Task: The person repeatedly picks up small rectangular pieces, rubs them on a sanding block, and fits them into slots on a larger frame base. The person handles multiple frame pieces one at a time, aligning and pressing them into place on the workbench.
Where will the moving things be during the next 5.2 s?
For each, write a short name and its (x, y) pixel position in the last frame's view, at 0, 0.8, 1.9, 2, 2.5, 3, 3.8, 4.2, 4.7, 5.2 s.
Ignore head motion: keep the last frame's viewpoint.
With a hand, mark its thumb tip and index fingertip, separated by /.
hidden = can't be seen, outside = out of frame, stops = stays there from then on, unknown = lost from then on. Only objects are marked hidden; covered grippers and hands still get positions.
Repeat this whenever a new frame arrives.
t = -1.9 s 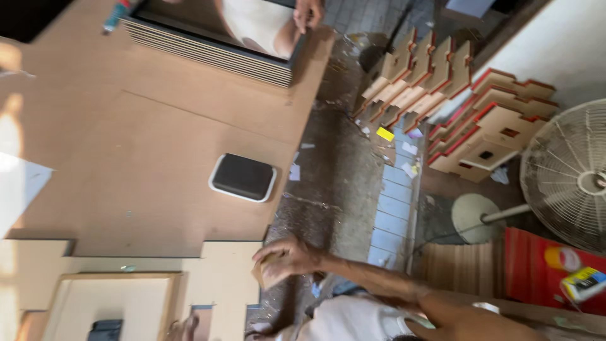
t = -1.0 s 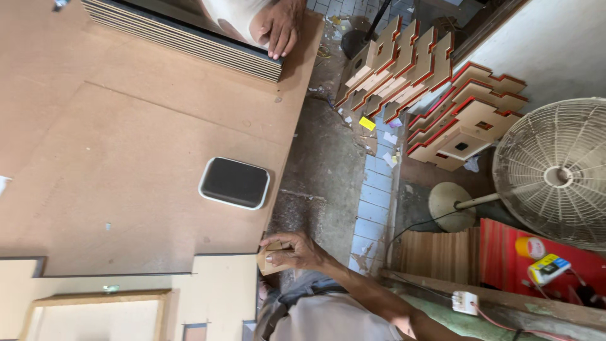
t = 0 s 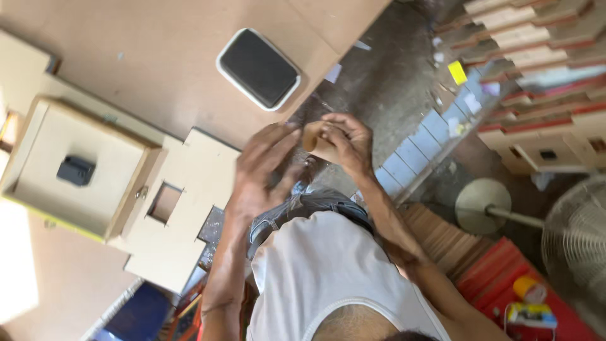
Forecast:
brown paper tape strip: (318, 139) (253, 87) (246, 63) (249, 64) (259, 64) (266, 68) (256, 59) (259, 57) (261, 56) (288, 78)
right hand: (326, 131)/(324, 122) (276, 106)/(273, 101) (321, 98)/(329, 91) (315, 96)/(320, 89) (283, 89)/(292, 73) (282, 89)/(291, 72) (285, 80)/(290, 66) (285, 77)/(293, 69) (279, 75)/(287, 71) (321, 105)/(322, 105)

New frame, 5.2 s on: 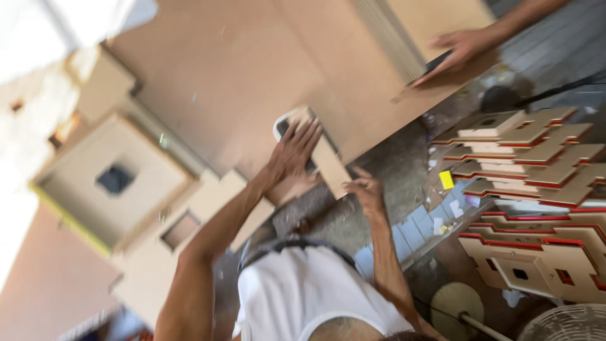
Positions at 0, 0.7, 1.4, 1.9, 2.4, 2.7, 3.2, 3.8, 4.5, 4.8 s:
brown paper tape strip: (324, 156) (326, 171) (318, 191) (271, 218) (239, 243) (205, 231) (168, 209) stops
left hand: (321, 176)/(317, 127) (321, 149)/(312, 118) (343, 187)/(358, 150) (252, 235)/(250, 224) (239, 249)/(220, 241) (183, 265)/(183, 264) (125, 240)/(119, 243) stops
right hand: (345, 185)/(345, 185) (351, 203)/(350, 203) (337, 211)/(339, 210) (300, 226)/(302, 222) (261, 227)/(256, 222) (230, 197)/(233, 192) (203, 175)/(211, 172) (203, 176)/(213, 170) (194, 174)/(204, 167) (203, 169)/(214, 153)

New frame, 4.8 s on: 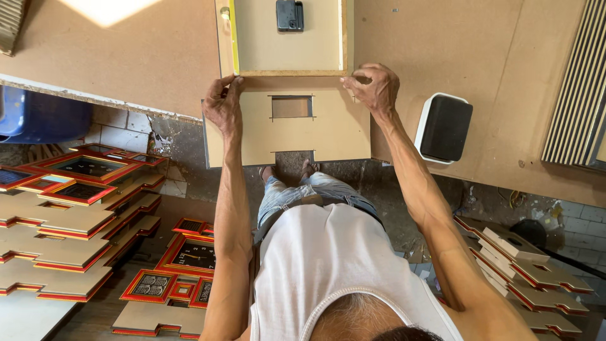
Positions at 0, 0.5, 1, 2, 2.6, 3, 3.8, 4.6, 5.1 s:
brown paper tape strip: (291, 83) (284, 83) (274, 81) (291, 84) (294, 90) (288, 88) (297, 86) (285, 87) (271, 89)
left hand: (239, 76)/(234, 74) (242, 75)/(238, 71) (244, 76)/(236, 72) (254, 86)/(251, 74) (297, 86)/(289, 76) (235, 84)/(228, 61) (280, 119)/(266, 87) (241, 81)/(234, 68) (330, 92)/(326, 82)
right hand: (342, 78)/(360, 75) (324, 81)/(328, 63) (283, 79)/(287, 66) (331, 79)/(332, 72) (300, 69)/(307, 74) (334, 91)/(338, 80) (318, 118)/(318, 99) (305, 136)/(310, 115) (326, 108)/(330, 103)

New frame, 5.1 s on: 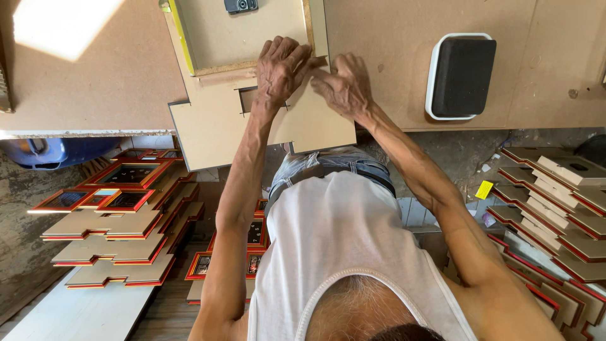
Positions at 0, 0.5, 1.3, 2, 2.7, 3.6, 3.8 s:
brown paper tape strip: (249, 74) (250, 71) (245, 69) (262, 67) stops
left hand: (315, 59)/(307, 50) (311, 38)/(301, 17) (320, 45)/(318, 13) (205, 70)/(185, 62) (216, 75)/(207, 61) (209, 66)/(196, 49) (217, 69)/(203, 48)
right hand: (315, 79)/(319, 70) (347, 77)/(354, 58) (369, 92)/(372, 77) (300, 84)/(320, 39) (317, 88)/(318, 69) (320, 85)/(322, 68) (330, 74)/(336, 57)

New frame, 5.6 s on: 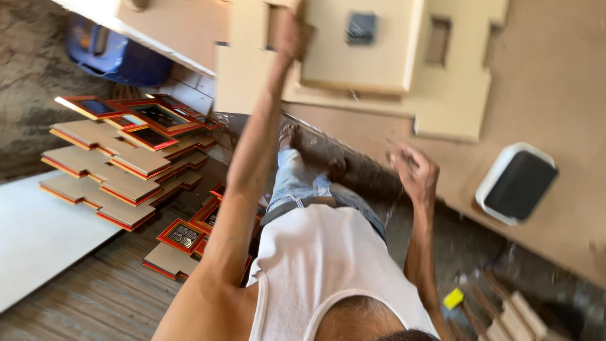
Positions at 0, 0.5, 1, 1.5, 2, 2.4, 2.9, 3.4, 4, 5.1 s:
brown paper tape strip: hidden hidden hidden (381, 158) (454, 211) (469, 215) (487, 221) (485, 212) (498, 187) (498, 171)
right hand: (394, 156)/(401, 146) (355, 131)/(362, 120) (349, 137)/(377, 121) (369, 170)/(390, 156) (446, 223)/(465, 220) (473, 229)/(492, 226) (496, 231)/(502, 228) (498, 223)/(513, 215) (478, 215)/(477, 203) (481, 241)/(487, 244)

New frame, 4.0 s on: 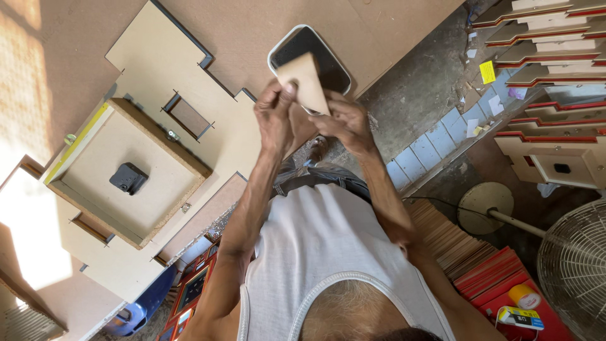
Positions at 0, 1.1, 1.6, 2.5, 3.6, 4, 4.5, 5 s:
brown paper tape strip: (303, 82) (300, 57) (307, 57) (309, 57) (311, 54) (339, 81) (353, 90) (341, 93)
left hand: (292, 87)/(296, 84) (335, 139)/(341, 87) (338, 110)/(331, 61) (337, 128)/(336, 66) (339, 124)/(331, 53) (344, 113)/(332, 50) (334, 105)/(331, 47) (349, 139)/(351, 77)
right hand: (326, 114)/(316, 107) (373, 99)/(381, 90) (362, 96)/(365, 89) (333, 95)/(346, 85) (335, 85)/(343, 89) (369, 123)/(373, 125) (386, 132)/(389, 133) (370, 129)/(373, 126)

